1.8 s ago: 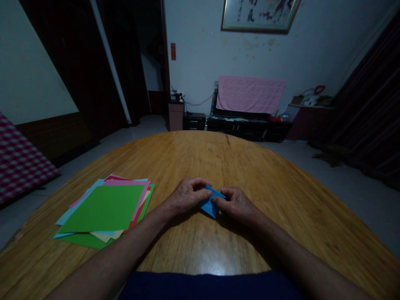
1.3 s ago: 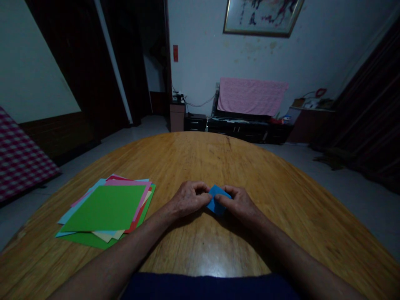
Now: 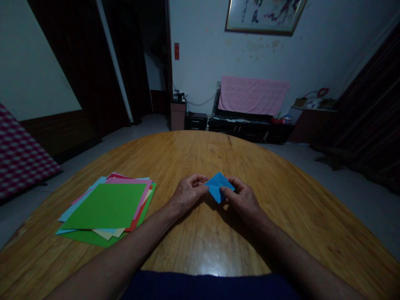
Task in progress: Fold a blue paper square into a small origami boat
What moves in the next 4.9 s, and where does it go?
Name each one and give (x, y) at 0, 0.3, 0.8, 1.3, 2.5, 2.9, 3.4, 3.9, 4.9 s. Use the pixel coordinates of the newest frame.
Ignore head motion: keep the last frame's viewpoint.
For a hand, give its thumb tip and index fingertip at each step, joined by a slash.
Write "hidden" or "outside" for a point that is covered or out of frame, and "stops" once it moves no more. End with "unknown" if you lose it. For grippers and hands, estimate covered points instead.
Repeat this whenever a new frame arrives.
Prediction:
blue origami paper: (218, 186) (217, 187) (215, 189) (214, 190) (212, 187) (211, 192) (210, 198) stops
left hand: (210, 188)/(209, 182) (212, 193)/(217, 189) (210, 191)/(216, 184) (208, 191)/(214, 186) (207, 190)/(213, 191) (205, 196)/(209, 197) (201, 202)/(208, 204) (199, 198)/(207, 203) (200, 199)/(205, 202)
right hand: (221, 187)/(221, 185) (220, 188)/(223, 180) (217, 193)/(216, 186) (217, 192)/(213, 186) (215, 194)/(210, 189) (214, 197)/(210, 196) (216, 202)/(210, 205) (216, 200)/(209, 195) (216, 194)/(216, 198)

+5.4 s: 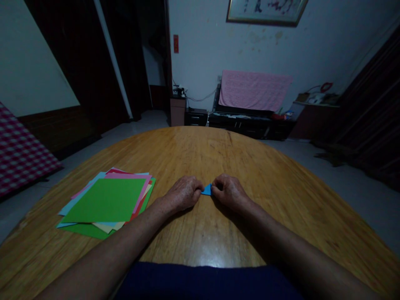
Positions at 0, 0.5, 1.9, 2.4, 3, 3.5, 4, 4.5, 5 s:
blue origami paper: (208, 191) (206, 186) (206, 185) (206, 185) (209, 184) (205, 190) (208, 181) stops
left hand: (199, 191)/(203, 194) (198, 190)/(199, 193) (200, 185)/(203, 188) (199, 184)/(202, 189) (201, 186)/(203, 187) (203, 185)/(202, 189) (203, 176)/(203, 181) (207, 176)/(211, 174) (209, 178)/(210, 180)
right hand: (215, 187)/(213, 190) (214, 183)/(211, 187) (212, 180)/(212, 183) (213, 180)/(211, 184) (210, 186)/(211, 184) (210, 183)/(209, 181) (212, 175)/(208, 180) (214, 173)/(213, 180) (212, 176)/(212, 184)

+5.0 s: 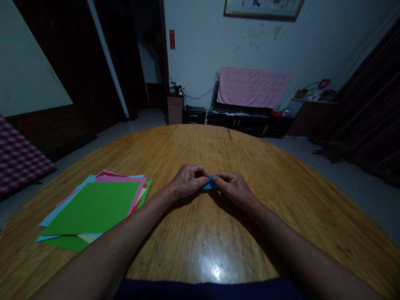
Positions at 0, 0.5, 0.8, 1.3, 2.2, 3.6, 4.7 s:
left hand: (208, 180)/(209, 181) (208, 180)/(208, 181) (208, 180)/(209, 176) (205, 175)/(204, 167) (203, 176)/(202, 171) (204, 177)/(204, 173) (207, 178)/(205, 173)

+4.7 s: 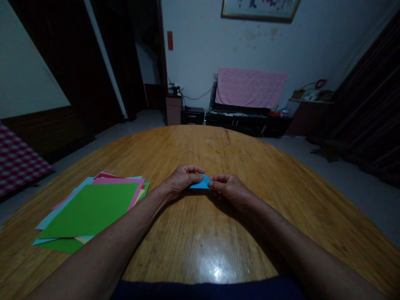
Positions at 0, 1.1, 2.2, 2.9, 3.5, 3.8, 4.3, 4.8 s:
blue origami paper: (202, 182) (204, 182) (202, 181) (205, 181) (208, 178) stops
left hand: (205, 178)/(204, 173) (205, 188)/(207, 177) (204, 185)/(207, 173) (206, 186)/(206, 175) (204, 187)/(205, 174) (205, 179)/(203, 174) stops
right hand: (208, 184)/(211, 186) (211, 176)/(206, 185) (208, 178)/(204, 191) (204, 184)/(206, 194) (210, 182)/(211, 189) stops

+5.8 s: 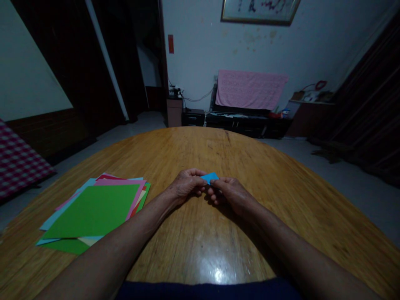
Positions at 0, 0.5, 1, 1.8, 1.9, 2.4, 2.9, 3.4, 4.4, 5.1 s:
left hand: (206, 184)/(207, 177) (207, 183)/(205, 170) (206, 177)/(207, 169) (206, 177)/(205, 171) (206, 177)/(206, 169) (207, 180)/(207, 165) (208, 182)/(209, 165) (207, 182)/(210, 166) (209, 187)/(212, 171) (203, 182)/(206, 168)

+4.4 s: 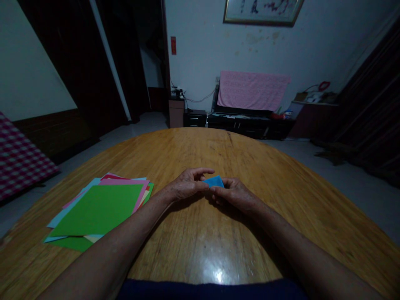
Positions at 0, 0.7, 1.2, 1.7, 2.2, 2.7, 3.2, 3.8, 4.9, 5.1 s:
blue origami paper: (214, 182) (211, 181) (213, 184) (211, 170) (216, 171) (215, 174) (213, 177) (212, 179) stops
left hand: (212, 188)/(215, 172) (206, 183)/(208, 169) (206, 183)/(209, 178) (203, 172)/(203, 167) (210, 180)/(211, 176) (216, 183)/(214, 178) (217, 182)/(212, 177) (216, 182)/(212, 176) (215, 182)/(213, 177) (214, 184)/(217, 179)
right hand: (209, 188)/(213, 194) (213, 187)/(208, 191) (220, 173)/(209, 185) (213, 180)/(214, 160) (217, 173)/(214, 165) (214, 174)/(210, 172) (214, 175)/(211, 176) (214, 175)/(209, 174) (215, 176)/(210, 175) (216, 180)/(211, 173)

